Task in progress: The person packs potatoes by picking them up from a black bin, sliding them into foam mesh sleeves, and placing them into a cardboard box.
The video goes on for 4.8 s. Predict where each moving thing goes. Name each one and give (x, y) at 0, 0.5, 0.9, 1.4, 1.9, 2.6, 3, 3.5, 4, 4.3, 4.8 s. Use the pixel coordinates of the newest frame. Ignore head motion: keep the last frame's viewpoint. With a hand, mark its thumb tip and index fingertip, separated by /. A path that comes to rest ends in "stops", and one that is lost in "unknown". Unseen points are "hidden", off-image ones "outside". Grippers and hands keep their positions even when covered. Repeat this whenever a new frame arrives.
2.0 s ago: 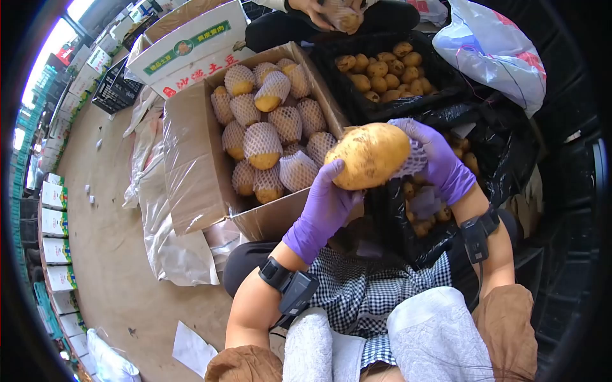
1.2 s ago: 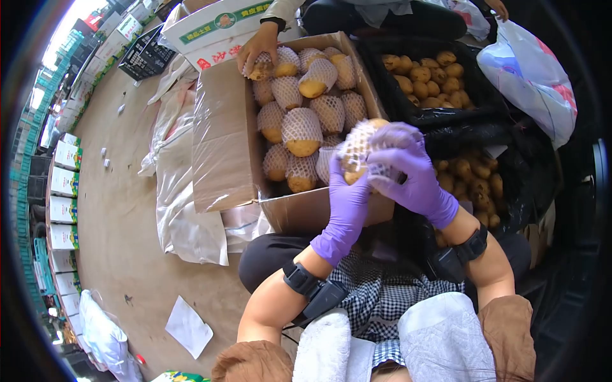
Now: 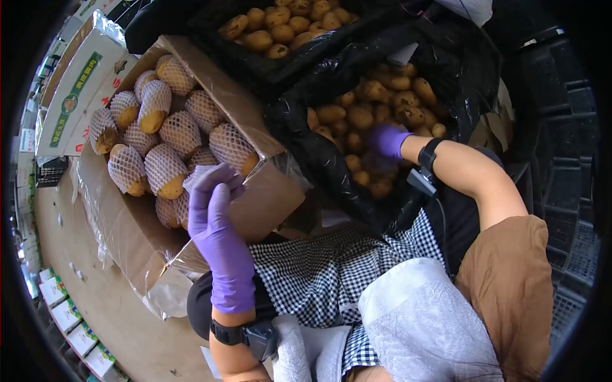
yellow potato: hidden hidden hidden hidden (322, 166) (185, 174) (162, 222) stops
white foam mesh sleeve: hidden (339, 217) (339, 215) (343, 164) (300, 147) (181, 166) (160, 219) stops
white foam mesh sleeve: hidden hidden hidden hidden hidden hidden hidden (262, 32) (385, 223) (375, 204) (366, 194)
white foam mesh sleeve: hidden hidden hidden hidden hidden hidden hidden (288, 39) (416, 248) (424, 225) (400, 210)
left hand: (219, 188)/(222, 167) (352, 203)/(335, 162) (349, 205)/(347, 192) (303, 176)/(310, 166) (284, 193)/(305, 160) (165, 224)/(144, 206) (123, 265)/(99, 249) (184, 214)/(184, 186) (373, 230)/(383, 221) (368, 219)/(378, 201) (359, 208)/(368, 190)
right hand: (373, 152)/(375, 145) (366, 191)/(353, 168) (359, 178)/(352, 174) (317, 155)/(319, 148) (317, 182)/(288, 143) (147, 201)/(142, 159) (152, 160)/(141, 154) (269, 13)/(273, 13) (379, 197)/(380, 215) (374, 177)/(381, 195) (324, 152)/(313, 122)

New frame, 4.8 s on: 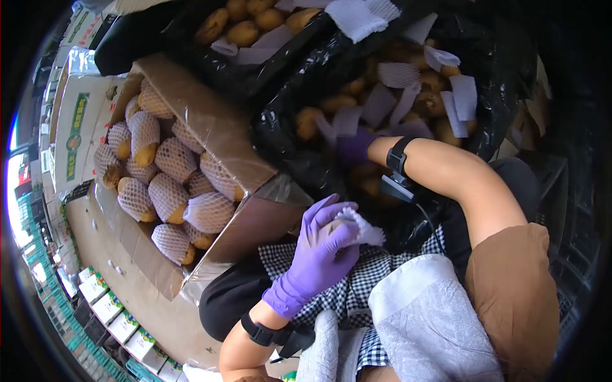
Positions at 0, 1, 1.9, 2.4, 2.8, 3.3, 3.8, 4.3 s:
yellow potato: hidden (243, 234) (159, 137) (161, 132) stops
white foam mesh sleeve: (360, 228) (233, 180) (156, 135) (158, 129) stops
round yellow potato: hidden hidden hidden hidden hidden hidden (362, 160) (271, 246)
white foam mesh sleeve: (385, 263) (307, 225) (238, 108) (265, 221) (291, 213) (240, 211) (256, 164) (229, 200)
left hand: (350, 245)/(355, 235) (198, 277)/(229, 205) (180, 206)/(148, 190) (253, 230)/(209, 184) (257, 222)/(275, 205) (233, 232)/(223, 186) (257, 207)/(255, 176) (226, 308)/(225, 214)
right hand: (330, 153)/(315, 120) (234, 188)/(237, 165) (159, 159)/(158, 118) (216, 205)/(201, 165) (243, 215)/(226, 199) (346, 161)/(345, 152) (368, 167)/(337, 145) (243, 208)/(240, 193)

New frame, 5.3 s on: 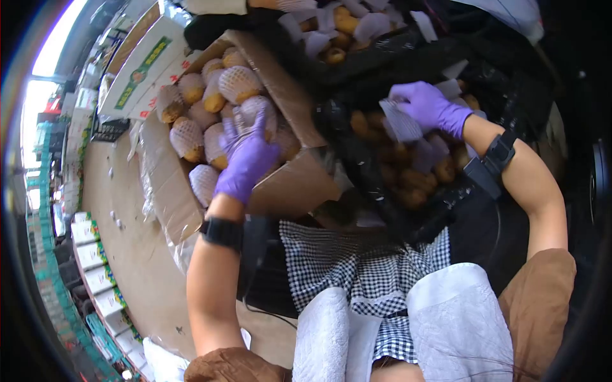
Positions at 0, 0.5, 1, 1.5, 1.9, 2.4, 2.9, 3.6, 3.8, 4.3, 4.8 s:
dirt-speckled potato: hidden hidden hidden (338, 140) (346, 159) (296, 156) (205, 130) (225, 120) stops
white foam mesh sleeve: (402, 119) (336, 177) (318, 195) (304, 122) (312, 131) (269, 128) (202, 127) (222, 117) stops
white foam mesh sleeve: hidden hidden hidden hidden hidden hidden hidden hidden (364, 168) (364, 207) (323, 158)
left hand: (275, 138)/(266, 99) (337, 163)/(333, 153) (316, 161)/(313, 149) (310, 158)/(307, 131) (293, 187)/(307, 131) (287, 156)/(281, 140) (222, 138)/(194, 127) (314, 184)/(315, 157) (344, 194)/(343, 167) (356, 209)/(352, 193) (297, 159)/(314, 153)
right hand: (398, 107)/(393, 100) (368, 146)/(365, 147) (418, 180)/(409, 167) (345, 132)/(343, 115) (349, 133)/(339, 118) (267, 128)/(266, 120) (377, 124)/(372, 115) (391, 141)/(392, 138) (370, 171)/(367, 165) (368, 195)/(365, 193) (406, 179)/(405, 168)

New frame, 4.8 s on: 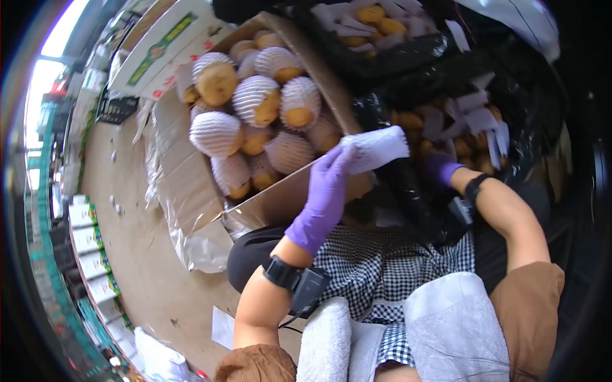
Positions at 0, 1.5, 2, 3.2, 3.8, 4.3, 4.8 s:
white foam mesh sleeve: (375, 149) (252, 166) stops
white foam mesh sleeve: hidden hidden hidden (406, 166) (402, 166) (449, 113) hidden
potato in white mesh sleeve: (216, 134) (216, 134) (225, 121) (220, 125) stops
left hand: (350, 147)/(363, 144) (247, 155)/(208, 142) (234, 114)/(222, 98) (398, 179)/(392, 154) (382, 167)/(390, 152) (448, 138)/(440, 116) (438, 195)/(429, 158)
right hand: (430, 180)/(429, 170) (330, 164)/(318, 152) (428, 127)/(431, 118) (432, 151)/(437, 149) (557, 162)/(552, 157) (491, 246)/(495, 232) (527, 191)/(526, 181)

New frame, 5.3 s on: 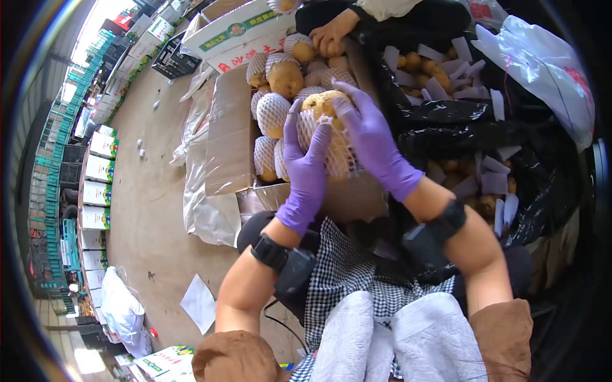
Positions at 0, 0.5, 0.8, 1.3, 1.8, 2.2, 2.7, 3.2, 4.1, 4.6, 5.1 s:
large potato in torn mesh: (327, 132) (323, 143) (331, 140) (338, 140) (327, 142) stops
round potato in mesh sleeve: hidden hidden hidden hidden hidden (575, 251) (314, 68) stops
white foam mesh sleeve: hidden hidden hidden hidden hidden hidden hidden hidden (454, 228) (443, 205) (424, 204)
left hand: (330, 129)/(314, 108) (320, 120)/(317, 109) (342, 130)/(322, 105) (353, 143)/(340, 107) (312, 146)/(293, 119) (293, 109)/(274, 93) (285, 114)/(271, 97) (285, 115)/(272, 95) (451, 223)/(454, 189) (439, 199)/(438, 199) (418, 202)/(418, 196)
right hand: (344, 107)/(339, 97) (320, 113)/(322, 113) (530, 172)/(517, 152) (445, 325)/(443, 320) (455, 312)/(455, 308) (497, 236)/(490, 224) (299, 54)/(306, 40) (323, 95)/(336, 63) (463, 219)/(457, 194) (452, 181)/(449, 177) (422, 173)/(427, 169)

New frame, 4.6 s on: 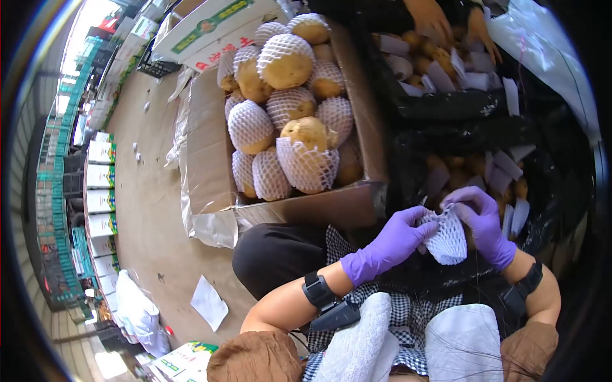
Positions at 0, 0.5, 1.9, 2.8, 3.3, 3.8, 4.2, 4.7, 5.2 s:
white foam mesh sleeve: (444, 234) (429, 253) (376, 143) (274, 97) (279, 101) stops
yellow potato: hidden hidden (361, 182) (269, 103) (281, 108) (283, 112) stops
white foam mesh sleeve: (519, 217) (519, 217) (519, 217) (519, 217) (513, 228) (493, 259) (462, 265) (459, 257) (458, 255)
left hand: (439, 226)/(438, 222) (410, 244)/(413, 231) (344, 218)/(328, 167) (270, 90)/(260, 75) (284, 87)/(267, 59) (483, 258)/(486, 243) (455, 257)/(455, 248) (450, 253)/(453, 237) (452, 248)/(454, 235)
right hand: (457, 207)/(454, 201) (424, 172)/(430, 167) (371, 145)/(375, 144) (458, 168)/(452, 152) (510, 224)/(512, 209) (499, 248)/(499, 240) (498, 219)/(506, 214) (506, 220)/(511, 210) (498, 227)/(506, 211)

